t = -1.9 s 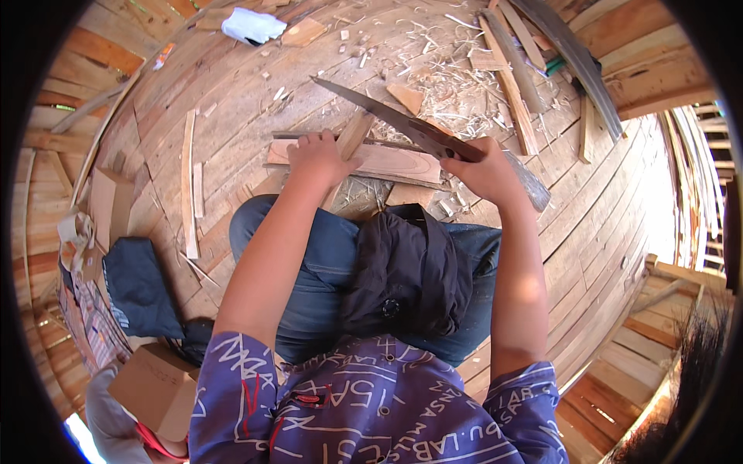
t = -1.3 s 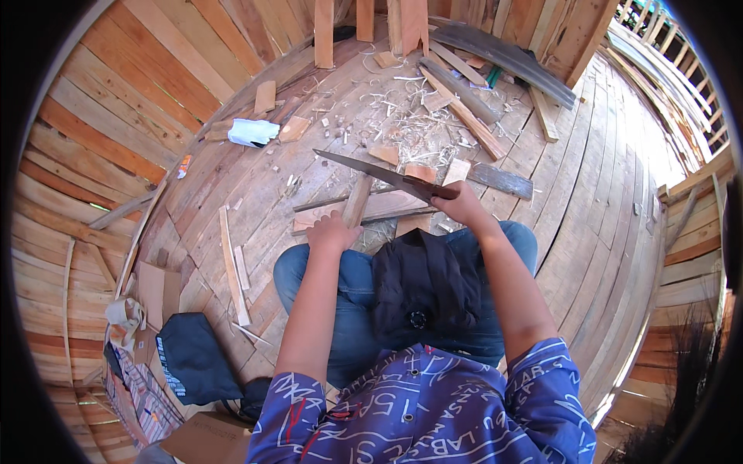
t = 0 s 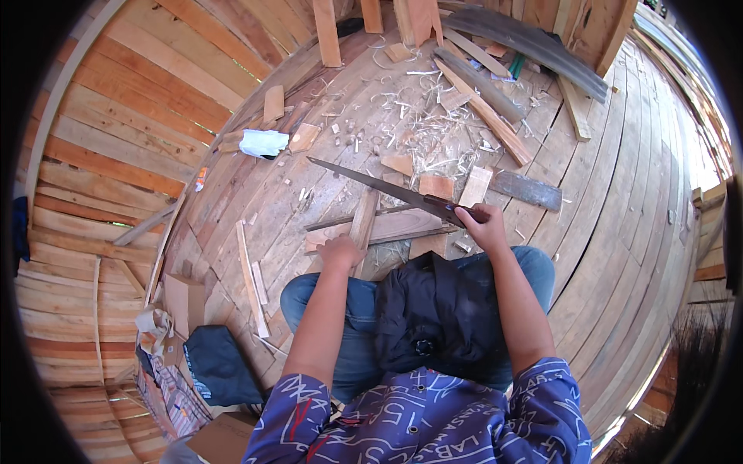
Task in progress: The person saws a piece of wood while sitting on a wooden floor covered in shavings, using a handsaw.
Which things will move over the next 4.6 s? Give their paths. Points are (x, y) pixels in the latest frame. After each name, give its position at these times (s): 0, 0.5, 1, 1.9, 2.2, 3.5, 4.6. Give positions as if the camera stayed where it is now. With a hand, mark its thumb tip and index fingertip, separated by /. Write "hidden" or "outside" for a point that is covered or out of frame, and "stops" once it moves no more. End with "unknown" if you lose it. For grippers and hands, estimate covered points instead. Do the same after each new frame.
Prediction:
handsaw with dark handle: (402, 193) (396, 192) (401, 191) (427, 155) (418, 172) (397, 200) (405, 198)
left hand: (367, 254)/(342, 242) (368, 254)/(345, 240) (370, 254)/(345, 240) (369, 255)/(346, 241) (370, 248)/(344, 233) (388, 216)/(353, 208) (388, 214)/(358, 209)
right hand: (458, 210)/(466, 219) (460, 212)/(470, 219) (463, 210)/(472, 218) (485, 200)/(488, 213) (472, 205)/(480, 213) (453, 224)/(468, 230) (461, 215)/(479, 223)

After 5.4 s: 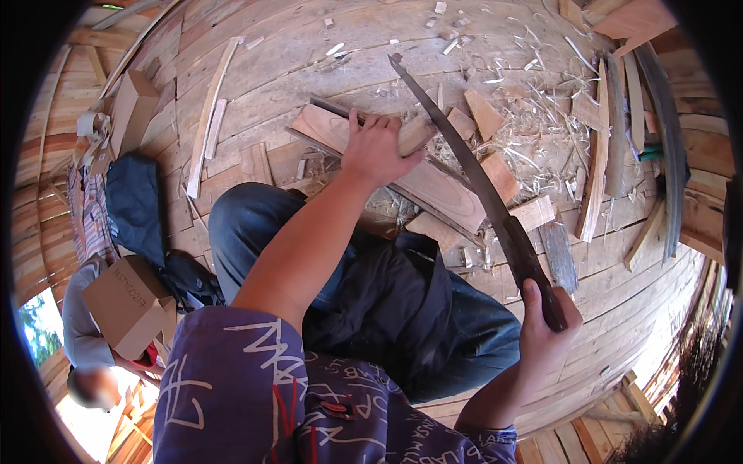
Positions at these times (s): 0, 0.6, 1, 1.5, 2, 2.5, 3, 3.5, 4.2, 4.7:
handsaw with dark handle: (483, 186) (490, 216) (483, 188) (500, 223) (471, 148) (517, 236) (462, 154) (492, 204) (512, 232) (457, 141)
right hand: (527, 281)/(532, 301) (527, 334)/(533, 352) (531, 288)/(539, 313) (538, 347)/(541, 360) (523, 226)/(530, 246) (561, 363)/(562, 372) (512, 242)/(518, 260) (537, 307)/(542, 323) (554, 352)/(553, 364) (497, 211)/(503, 221)

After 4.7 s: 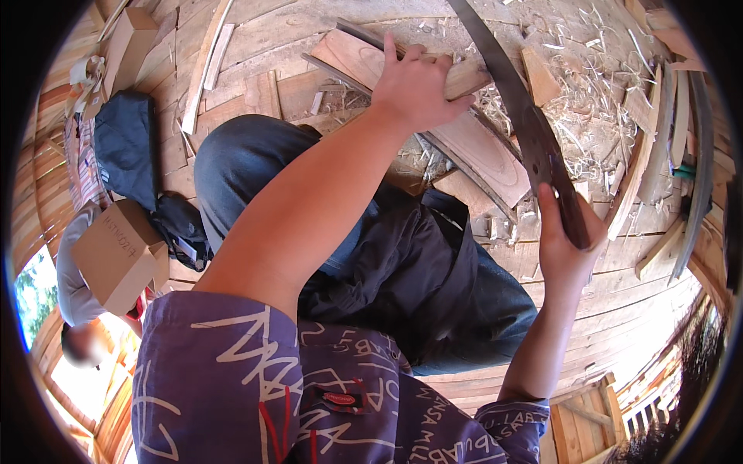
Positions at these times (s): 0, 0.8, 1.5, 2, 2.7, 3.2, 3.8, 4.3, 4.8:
handsaw with dark handle: (517, 99) (528, 101) (535, 162) (558, 218) (535, 155) (557, 209) (571, 232) (559, 189) (569, 207)
left hand: (467, 99)/(442, 60) (472, 105)/(451, 64) (466, 103)/(442, 62) (475, 105)/(452, 65) (466, 104)/(445, 65) (474, 106)/(453, 63) (474, 106)/(487, 79) (468, 92)/(477, 68) (472, 97)/(479, 69)
right hand: (550, 192)/(553, 204) (568, 193)/(566, 209) (561, 276)/(561, 297) (571, 359)/(567, 369) (559, 258)/(559, 263) (576, 347)/(571, 356) (577, 394)/(572, 398) (590, 326)/(588, 332) (586, 351)/(579, 360)

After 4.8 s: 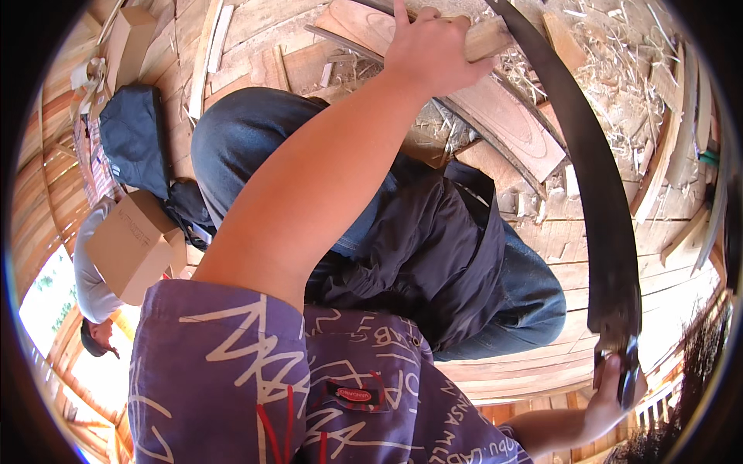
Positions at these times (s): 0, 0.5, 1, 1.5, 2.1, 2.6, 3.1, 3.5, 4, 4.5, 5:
handsaw with dark handle: (601, 186) (581, 106) (623, 218) (606, 175) (608, 193) (590, 130) (621, 214) (593, 141) (588, 135) (621, 223) (608, 182)
left hand: (494, 62)/(499, 34) (490, 56)/(484, 27) (489, 57)/(466, 22) (485, 53)/(473, 24) (493, 64)/(499, 36) (492, 64)/(504, 40) (485, 61)/(475, 23) (494, 64)/(509, 42) (491, 64)/(469, 20) (500, 71)/(475, 30) (499, 65)/(472, 25)
right hand: (614, 346)/(606, 354) (624, 221)/(620, 240) (622, 373)/(616, 375) (637, 326)/(627, 339) (623, 371)/(618, 377) (644, 281)/(636, 294) (635, 389)/(629, 388) (630, 277)/(624, 295) (629, 271)/(629, 286) (622, 359)/(616, 367) (631, 315)/(626, 333)

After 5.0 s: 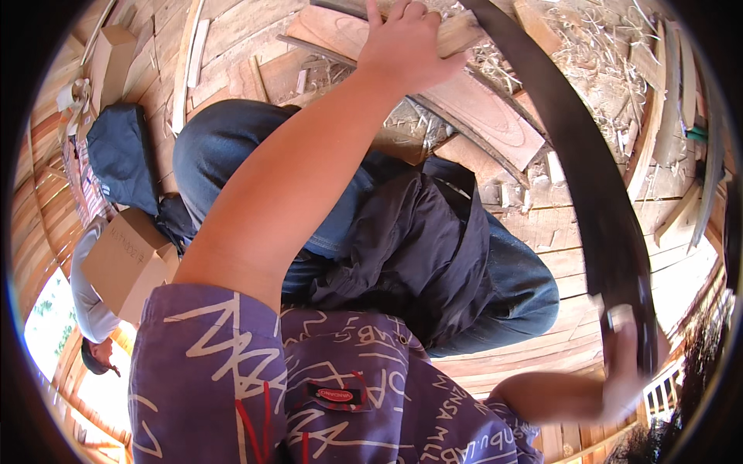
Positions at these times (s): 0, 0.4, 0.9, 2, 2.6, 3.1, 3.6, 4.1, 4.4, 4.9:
handsaw with dark handle: (586, 160) (578, 135) (581, 145) (573, 127) (611, 191) (582, 143) (573, 118) (599, 179) (597, 173) (588, 165)
short pale wooden stick: (448, 37) (440, 35) (438, 33) (432, 28) (442, 35) (446, 33) (437, 37) (431, 29) (433, 28) (439, 30)
left hand: (465, 54)/(435, 18) (456, 50)/(427, 18) (455, 53)/(441, 19) (449, 43)/(415, 11) (459, 51)/(432, 19) (461, 50)/(430, 17) (459, 53)/(426, 22) (444, 47)/(412, 17) (455, 44)/(421, 15) (454, 44)/(419, 13)
right hand: (624, 293)/(621, 313) (628, 272)/(625, 297) (624, 306)/(625, 311) (632, 280)/(632, 277) (635, 344)/(634, 340) (634, 305)/(623, 308) (627, 271)/(620, 268) (627, 360)/(627, 356) (637, 342)/(634, 342) (628, 346)/(625, 344)

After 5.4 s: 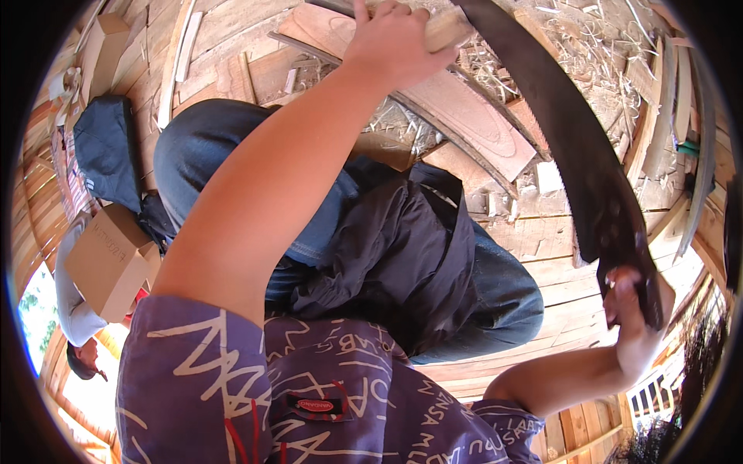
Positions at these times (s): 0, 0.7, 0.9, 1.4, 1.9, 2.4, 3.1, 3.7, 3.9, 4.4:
handsaw with dark handle: (569, 122) (581, 146) (602, 194) (599, 183) (570, 132) (603, 195) (603, 193) (574, 151) (583, 183) (564, 147)
short pale wooden stick: (438, 32) (443, 33) (434, 34) (447, 39) (438, 36) (438, 34) (438, 33) (434, 26) (433, 30) (452, 45)
left hand: (456, 51)/(422, 18) (459, 46)/(424, 17) (454, 52)/(420, 22) (464, 57)/(429, 21) (460, 54)/(423, 21) (458, 54)/(427, 20) (455, 54)/(418, 24) (454, 46)/(428, 11) (447, 52)/(413, 16) (482, 103)/(452, 35)
right hand: (622, 278)/(618, 284) (624, 317)/(621, 320) (623, 370)/(627, 367) (623, 364)/(623, 359) (611, 272)/(608, 273) (624, 366)/(621, 365) (620, 347)/(620, 344) (613, 311)/(610, 310) (610, 341)/(606, 338) (577, 270)/(576, 275)

